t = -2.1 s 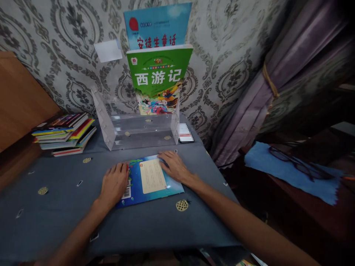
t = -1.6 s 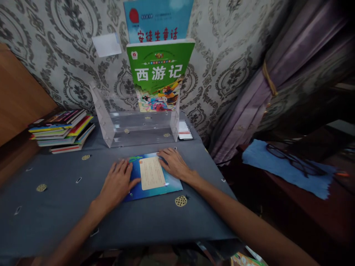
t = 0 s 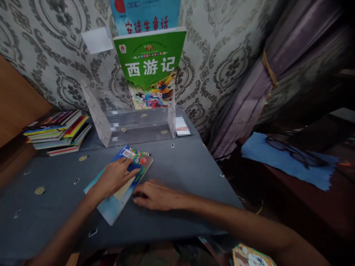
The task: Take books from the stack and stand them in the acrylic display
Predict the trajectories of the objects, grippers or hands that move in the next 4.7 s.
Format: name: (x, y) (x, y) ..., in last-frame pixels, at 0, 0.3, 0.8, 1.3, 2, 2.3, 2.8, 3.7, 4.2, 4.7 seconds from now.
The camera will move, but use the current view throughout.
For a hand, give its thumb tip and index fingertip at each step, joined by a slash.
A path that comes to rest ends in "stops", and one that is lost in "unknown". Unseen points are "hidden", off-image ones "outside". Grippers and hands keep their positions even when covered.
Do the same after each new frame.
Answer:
left hand: (137, 169)/(133, 166) (145, 171)/(139, 164) stops
right hand: (136, 201)/(138, 205) (143, 185)/(144, 192) (158, 155)/(153, 156) (158, 160)/(151, 159) (159, 161)/(153, 162) stops

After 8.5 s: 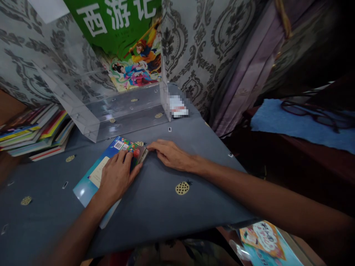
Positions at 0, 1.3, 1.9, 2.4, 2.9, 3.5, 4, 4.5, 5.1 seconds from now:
left hand: (140, 163)/(133, 156) (140, 162)/(132, 157) (139, 162)/(133, 157) (139, 162)/(133, 156) (139, 162)/(133, 156) (139, 162)/(133, 156) (139, 162)/(134, 156) (136, 162)/(140, 151) (136, 163)/(139, 151)

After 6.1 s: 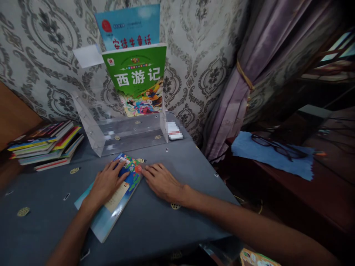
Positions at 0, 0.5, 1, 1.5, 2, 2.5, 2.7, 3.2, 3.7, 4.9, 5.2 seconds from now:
blue children's book with carp cover: (110, 194) (121, 193) (123, 190) (123, 190) (123, 190) (123, 190) (123, 190) (123, 190) (125, 188) (124, 190) (124, 191)
left hand: (126, 172)/(126, 163) (124, 173)/(118, 166) (131, 168)/(134, 159) (133, 183)/(136, 170) (137, 240)/(141, 198) (140, 226)/(144, 202) (140, 222)/(144, 205) (144, 221)/(144, 203) (140, 218)/(142, 206) (142, 222)/(145, 206) (143, 223)/(145, 207)
right hand: (147, 179)/(141, 173) (141, 163)/(137, 158) (142, 160)/(136, 156) (140, 164)/(135, 160) (140, 165)/(135, 159) (140, 165)/(135, 160) (140, 165)/(135, 160) (141, 165)/(135, 160) (143, 187)/(135, 185) (157, 224)/(146, 222) (156, 226)/(147, 223)

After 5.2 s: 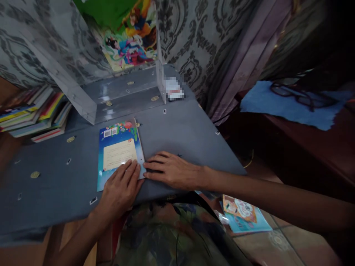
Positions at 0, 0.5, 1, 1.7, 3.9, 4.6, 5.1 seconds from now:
blue children's book with carp cover: (120, 153) (119, 154) (122, 155) (122, 170) (100, 138) (132, 143) (134, 140)
left hand: (141, 177)/(142, 165) (120, 151)/(124, 142) (115, 137)/(117, 128) (116, 150)/(118, 137) (59, 135)/(75, 137) (118, 127)/(116, 121) (123, 129)/(123, 123)
right hand: (154, 179)/(146, 177) (150, 176)/(141, 172) (130, 131)/(127, 124) (134, 148)/(129, 135) (148, 151)/(148, 153) (147, 150)/(153, 153) (146, 146)/(153, 147)

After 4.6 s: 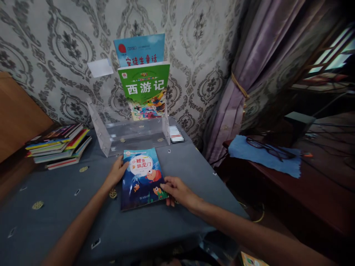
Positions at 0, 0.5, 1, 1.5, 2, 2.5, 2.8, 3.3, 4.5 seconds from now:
left hand: (131, 161)/(129, 156) (133, 163)/(134, 157) (135, 163)/(134, 156) (135, 163)/(134, 156) (130, 162)/(133, 156) (132, 162)/(134, 159) (131, 162)/(133, 158) (125, 170)/(130, 164) (150, 194)/(163, 192)
right hand: (157, 185)/(160, 188) (155, 181)/(160, 183) (154, 181)/(161, 179) (148, 174)/(147, 171) (133, 163)/(130, 158) (149, 158)/(147, 152) stops

